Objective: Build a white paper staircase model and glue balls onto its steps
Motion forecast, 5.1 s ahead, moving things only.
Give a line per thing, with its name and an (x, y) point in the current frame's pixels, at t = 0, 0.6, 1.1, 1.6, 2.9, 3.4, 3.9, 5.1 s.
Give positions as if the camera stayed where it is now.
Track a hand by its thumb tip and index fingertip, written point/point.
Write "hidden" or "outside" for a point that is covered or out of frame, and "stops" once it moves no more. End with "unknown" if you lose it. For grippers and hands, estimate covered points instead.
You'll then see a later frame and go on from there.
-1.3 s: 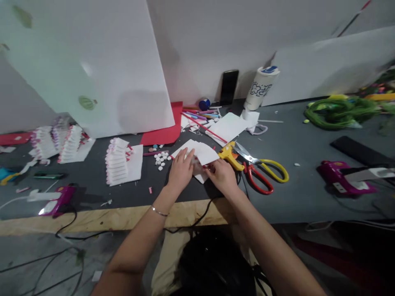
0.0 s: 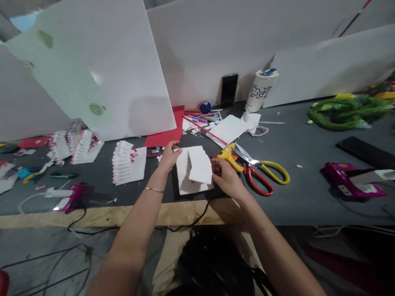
white paper staircase model: (196, 169) (201, 152) (193, 148) (191, 149) (192, 155) (195, 169) (200, 167) (187, 171)
short red stick: (214, 156) (209, 155) (204, 154) (206, 151) (206, 155) (208, 169) hidden (207, 162)
left hand: (181, 150)/(178, 142) (187, 148)/(196, 146) (188, 151)/(195, 143) (189, 153)/(192, 142) (194, 165)/(193, 155) (202, 195)/(203, 189) (199, 173)/(199, 159) (200, 177)/(202, 165)
right hand: (211, 174)/(210, 162) (211, 157)/(218, 148) (206, 160)/(209, 158) (205, 156)/(207, 159) (205, 160)/(207, 162) (206, 171)/(208, 172) (208, 171)/(206, 169) (212, 173)/(207, 169)

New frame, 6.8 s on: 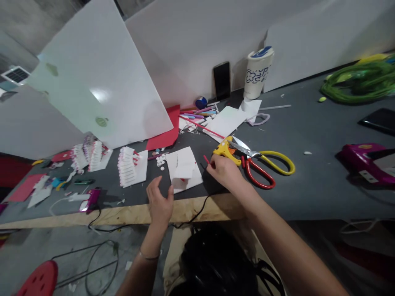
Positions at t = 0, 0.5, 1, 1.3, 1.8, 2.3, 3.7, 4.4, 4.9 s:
white paper staircase model: (184, 169) (187, 169) (193, 159) (192, 158) (191, 156) stops
short red stick: (207, 160) (205, 172) (205, 180) (202, 175) (197, 170) (197, 166) stops
left hand: (171, 187)/(163, 177) (177, 181)/(168, 171) (176, 162)/(180, 157) (177, 161)/(182, 158) (170, 155)/(173, 152) (171, 168)/(172, 166) (188, 166)/(189, 167) (188, 163)/(190, 166) (191, 173)/(190, 170)
right hand: (211, 165)/(210, 166) (211, 180)/(211, 180) (212, 190)/(208, 189) (207, 185)/(200, 184) (199, 174)/(195, 172) (197, 170)/(195, 171) stops

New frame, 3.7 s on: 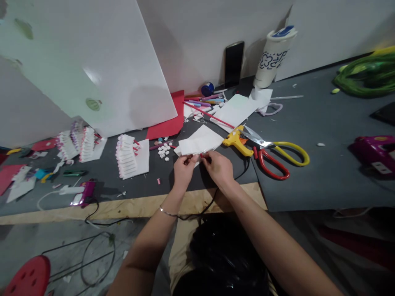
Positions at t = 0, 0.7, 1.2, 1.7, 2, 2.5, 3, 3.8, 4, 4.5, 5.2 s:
left hand: (197, 155)/(197, 158) (197, 153)/(198, 156) (198, 164)/(197, 160) (197, 165)/(200, 163) (190, 162)/(190, 159) (185, 158)/(191, 145) (196, 157)/(197, 148) (196, 155)/(197, 146) stops

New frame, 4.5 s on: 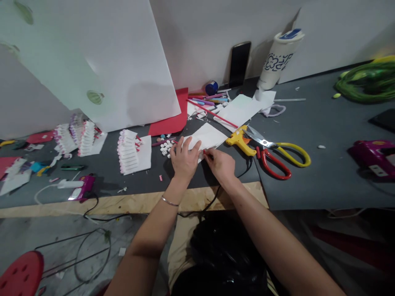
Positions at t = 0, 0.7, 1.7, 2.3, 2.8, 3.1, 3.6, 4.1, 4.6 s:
short red stick: (206, 151) (205, 151) (205, 152) (207, 155) (211, 160) (209, 164) stops
left hand: (198, 151)/(200, 142) (199, 151)/(200, 141) (192, 153)/(196, 138) (187, 156)/(191, 139) (185, 155)/(191, 141) (180, 151)/(183, 135) (181, 146)/(189, 134) (183, 141)/(191, 134) (185, 147)/(187, 137)
right hand: (206, 155)/(205, 156) (204, 154)/(204, 155) (205, 155)/(203, 154) (206, 160)/(204, 161) (212, 164)/(210, 166) (216, 167)/(212, 167) (245, 154)/(245, 149) (241, 147)/(242, 141) (250, 145)/(247, 141)

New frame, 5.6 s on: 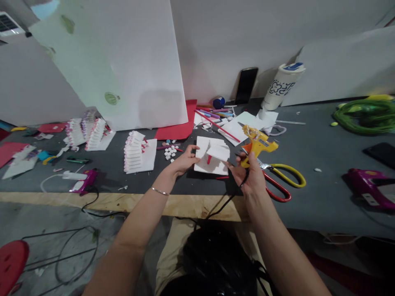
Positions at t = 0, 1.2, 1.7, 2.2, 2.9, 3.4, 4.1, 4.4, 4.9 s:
white paper staircase model: (212, 155) (210, 156) (212, 157) (213, 157) (214, 157) (214, 157) (200, 156) stops
yellow hot glue gun: (257, 143) (226, 186) (227, 193) (226, 191) (227, 191) (229, 192) (224, 185) (218, 182) (223, 181)
left hand: (201, 161)/(201, 151) (206, 165)/(204, 160) (210, 166)/(205, 162) (209, 164)/(205, 163) (210, 165)/(206, 163) (209, 165)/(205, 163) (196, 166)/(197, 160) (188, 166)/(189, 159) (194, 166)/(194, 165)
right hand: (251, 151)/(246, 154) (239, 190)/(232, 188) (244, 193)/(235, 193) (242, 191)/(233, 190) (241, 186)/(239, 192) (243, 192)/(237, 191) (234, 185)/(231, 186) (229, 184)/(226, 184) (232, 183)/(229, 182)

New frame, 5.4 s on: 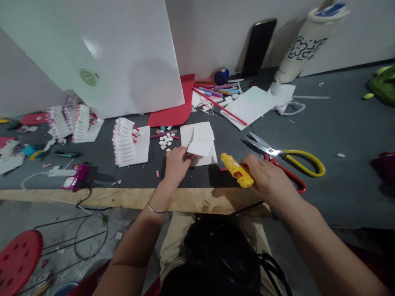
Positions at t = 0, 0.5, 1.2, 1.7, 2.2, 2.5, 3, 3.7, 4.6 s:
white paper staircase model: (199, 143) (198, 143) (199, 143) (197, 143) (198, 142) (196, 140) (192, 138) stops
short red stick: (224, 169) (224, 169) (224, 169) (224, 169) (224, 169) (219, 166) (206, 143) stops
yellow hot glue gun: (236, 170) (239, 154) (235, 149) (236, 149) (243, 151) stops
left hand: (190, 157)/(191, 157) (190, 157)/(191, 153) (190, 156)/(191, 154) (190, 157)/(191, 153) (187, 162)/(186, 159) (184, 160)/(185, 156) (173, 156)/(179, 152) (172, 154)/(179, 150) (176, 148)/(177, 148)
right hand: (245, 172)/(242, 171) (240, 162)/(243, 155) (232, 156)/(239, 148) (234, 156)/(240, 147) (231, 169)/(231, 169) (227, 166)/(225, 169) (207, 149)/(205, 148) (204, 146)/(201, 147) (204, 145)/(203, 145)

